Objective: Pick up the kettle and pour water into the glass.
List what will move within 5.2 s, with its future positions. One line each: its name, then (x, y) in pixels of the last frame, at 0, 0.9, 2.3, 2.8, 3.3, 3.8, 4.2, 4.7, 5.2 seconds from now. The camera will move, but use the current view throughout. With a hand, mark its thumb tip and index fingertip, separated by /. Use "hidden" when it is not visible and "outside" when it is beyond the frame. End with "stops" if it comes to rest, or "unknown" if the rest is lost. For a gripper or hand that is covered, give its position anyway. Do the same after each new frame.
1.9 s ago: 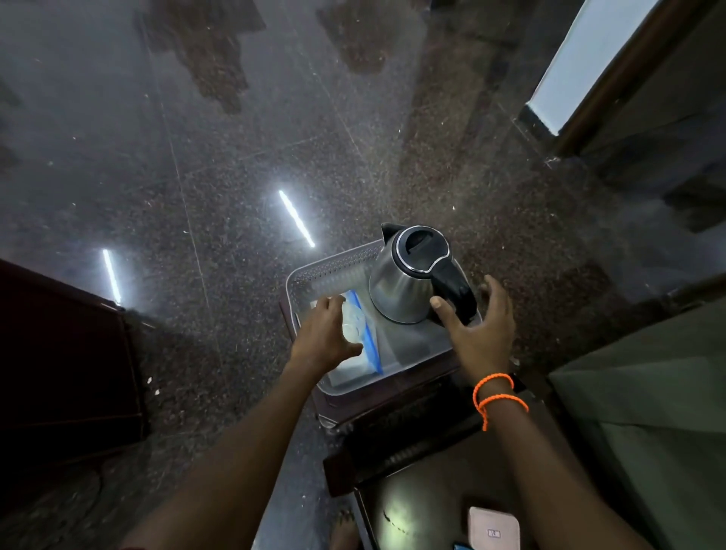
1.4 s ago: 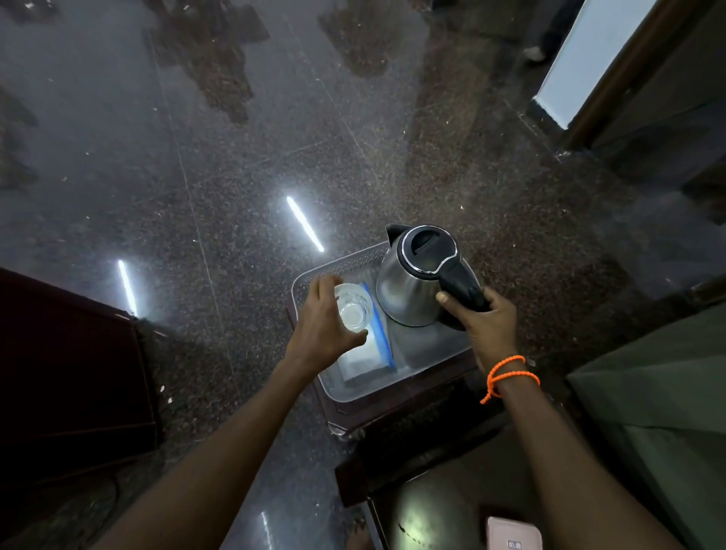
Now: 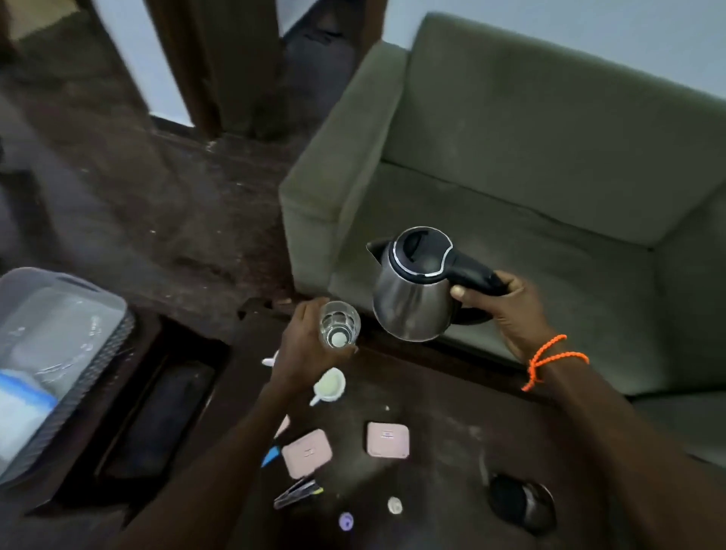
steel electric kettle: (417, 284) (490, 378) (493, 378) (510, 380) (518, 382) (520, 383) (510, 383) (488, 399) (437, 360)
clear drinking glass: (338, 325) (403, 382) stops
left hand: (355, 354)/(333, 310) (414, 406)/(403, 364) (364, 409)/(372, 373) (366, 418)/(376, 378) (376, 416)/(374, 385) (366, 419)/(371, 391) (365, 417)/(368, 390) (354, 418)/(356, 388) (320, 380)/(319, 346)
right hand: (454, 296)/(460, 282) (511, 393)/(525, 385) (476, 386)/(505, 374) (491, 384)/(518, 370) (494, 384)/(524, 368) (494, 383)/(519, 365) (487, 385)/(514, 371) (490, 405)/(512, 398) (474, 365)/(477, 350)

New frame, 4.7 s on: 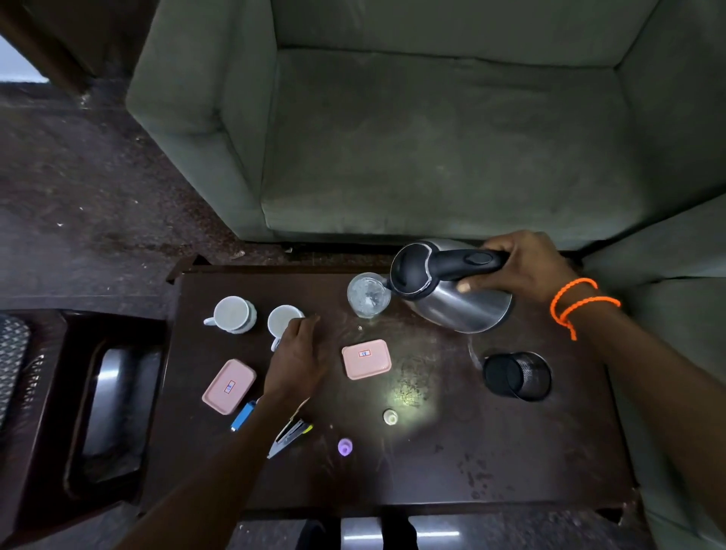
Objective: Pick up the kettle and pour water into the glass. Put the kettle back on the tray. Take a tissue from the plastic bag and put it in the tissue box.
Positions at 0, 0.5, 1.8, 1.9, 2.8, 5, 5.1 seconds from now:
steel electric kettle: (448, 284) (372, 249) outside outside outside stops
clear plastic bag with blue zip: hidden outside outside outside outside (400, 327) (418, 321)
white folded tissue: hidden outside outside outside outside (389, 327) (412, 322)
left hand: (321, 350)/(316, 318) (259, 322)/(246, 285) outside outside outside (360, 284)/(368, 294) (373, 278)/(384, 287)
right hand: (457, 290)/(482, 275) (410, 244)/(418, 228) outside outside outside (410, 323)/(410, 317) (435, 325)/(435, 319)

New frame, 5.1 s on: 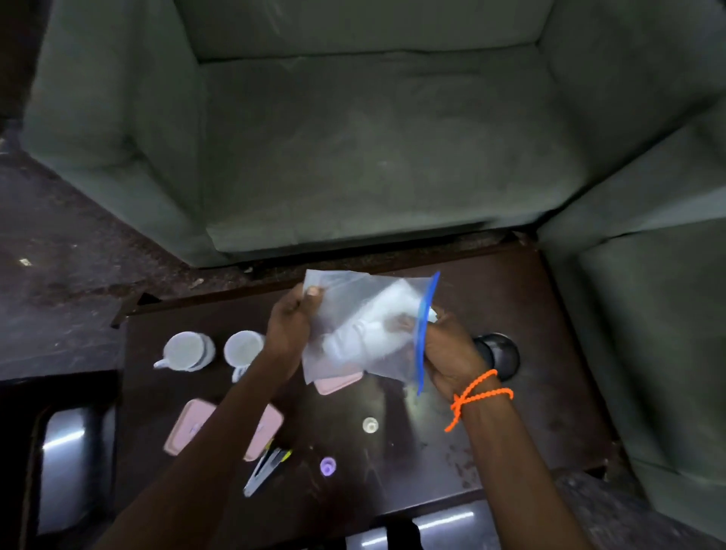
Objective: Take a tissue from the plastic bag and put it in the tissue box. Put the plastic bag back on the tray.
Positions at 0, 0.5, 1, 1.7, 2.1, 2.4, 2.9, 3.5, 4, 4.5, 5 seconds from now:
clear plastic bag with blue zip: (366, 328) (410, 298) (421, 322) (412, 320) (330, 301) (230, 331) outside outside outside outside outside
white folded tissue: (372, 324) (535, 343) (500, 352) (506, 347) stops
left hand: (320, 290)/(333, 296) (366, 269)/(374, 271) (376, 294)/(388, 301) (356, 284)/(369, 292) (254, 272)/(268, 299) (168, 331)/(188, 339) outside outside outside outside outside
right hand: (387, 327)/(386, 321) (560, 344)/(564, 341) (517, 359)/(525, 363) (487, 318)/(480, 334) (402, 287)/(396, 288) (287, 320)/(288, 312) (34, 405)/(17, 400) outside outside outside outside

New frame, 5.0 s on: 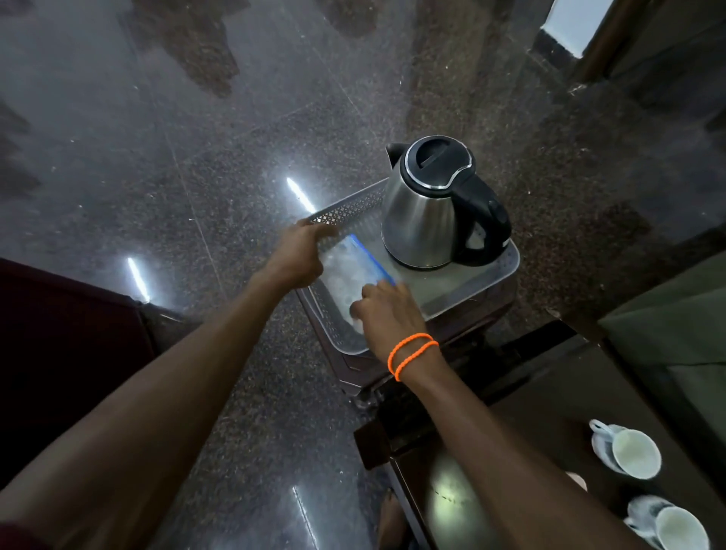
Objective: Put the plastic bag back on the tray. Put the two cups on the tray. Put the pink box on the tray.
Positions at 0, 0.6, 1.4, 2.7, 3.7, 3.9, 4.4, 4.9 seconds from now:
clear plastic bag with blue zip: (354, 276) (354, 273) (371, 292) stops
white cup: (627, 451) (627, 451) (627, 451) (454, 300) (363, 232) stops
white cup: (670, 525) (670, 525) (670, 525) (524, 334) (406, 278) stops
small pink box: (576, 481) (576, 481) (576, 481) (576, 481) (576, 481) (576, 481) (563, 500) (555, 493)
left hand: (308, 263)/(332, 236) (328, 276)/(332, 270) (541, 393)/(547, 386) (486, 337)/(454, 295) (380, 248)/(355, 213) (393, 260)/(360, 222) (570, 521)/(602, 474) (547, 521)/(597, 495)
right hand: (368, 313)/(355, 313) (357, 304)/(346, 283) (583, 435)/(582, 426) (499, 346)/(543, 333) (380, 278)/(425, 268) (423, 296)/(458, 283) (560, 538)/(598, 535) outside/(621, 549)

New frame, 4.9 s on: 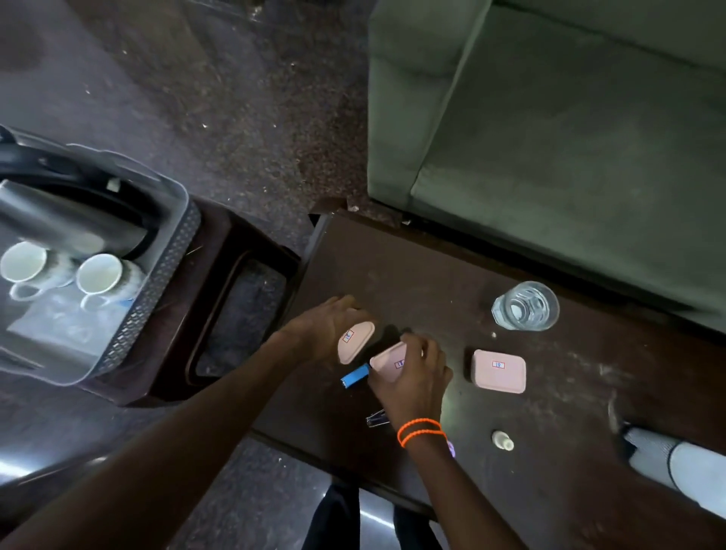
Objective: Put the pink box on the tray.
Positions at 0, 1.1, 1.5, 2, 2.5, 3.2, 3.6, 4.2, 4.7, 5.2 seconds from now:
small pink box: (355, 341) (37, 322) (59, 327) stops
small pink box: (390, 362) (69, 343) (82, 341) (94, 341) stops
small pink box: (499, 371) (499, 371) (499, 371) (499, 371) (499, 371) (442, 326) (223, 272) outside (2, 310) (14, 314)
left hand: (345, 366)/(372, 320) (22, 358)/(52, 285) (43, 347)/(72, 289) (106, 282)/(127, 270) (435, 340)/(428, 339) (424, 317)/(423, 321) (190, 274)/(193, 288) outside outside outside
right hand: (368, 374)/(399, 342) (45, 364)/(55, 317) (65, 360)/(70, 312) (157, 330)/(175, 302) (443, 369)/(466, 357) (419, 343)/(456, 324) (197, 304)/(231, 266) (27, 302)/(14, 289) (14, 270)/(24, 272) (20, 297)/(14, 285)

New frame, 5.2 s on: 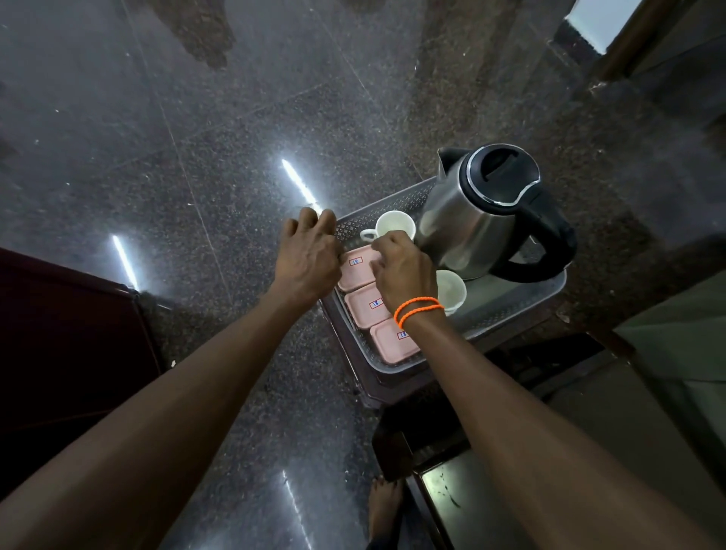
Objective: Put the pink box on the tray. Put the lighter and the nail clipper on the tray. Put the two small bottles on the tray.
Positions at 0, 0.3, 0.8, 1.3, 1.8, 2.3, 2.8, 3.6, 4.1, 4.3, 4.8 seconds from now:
blue lighter: hidden hidden hidden outside (561, 492) (409, 317) (393, 310) (444, 360) hidden hidden hidden
metal nail clipper with yellow tip: outside outside outside outside outside (422, 343) (394, 331) (426, 341) stops
left hand: (343, 252)/(336, 250) (375, 256)/(377, 244) (554, 503)/(561, 481) outside/(578, 548) (555, 501)/(555, 487) (401, 303)/(401, 296) (385, 294)/(378, 300) outside/(638, 549) outside outside outside
right hand: (377, 263)/(377, 249) (413, 273)/(413, 264) (603, 528)/(602, 512) outside outside (449, 347)/(437, 332) (412, 334)/(405, 319) outside outside outside outside

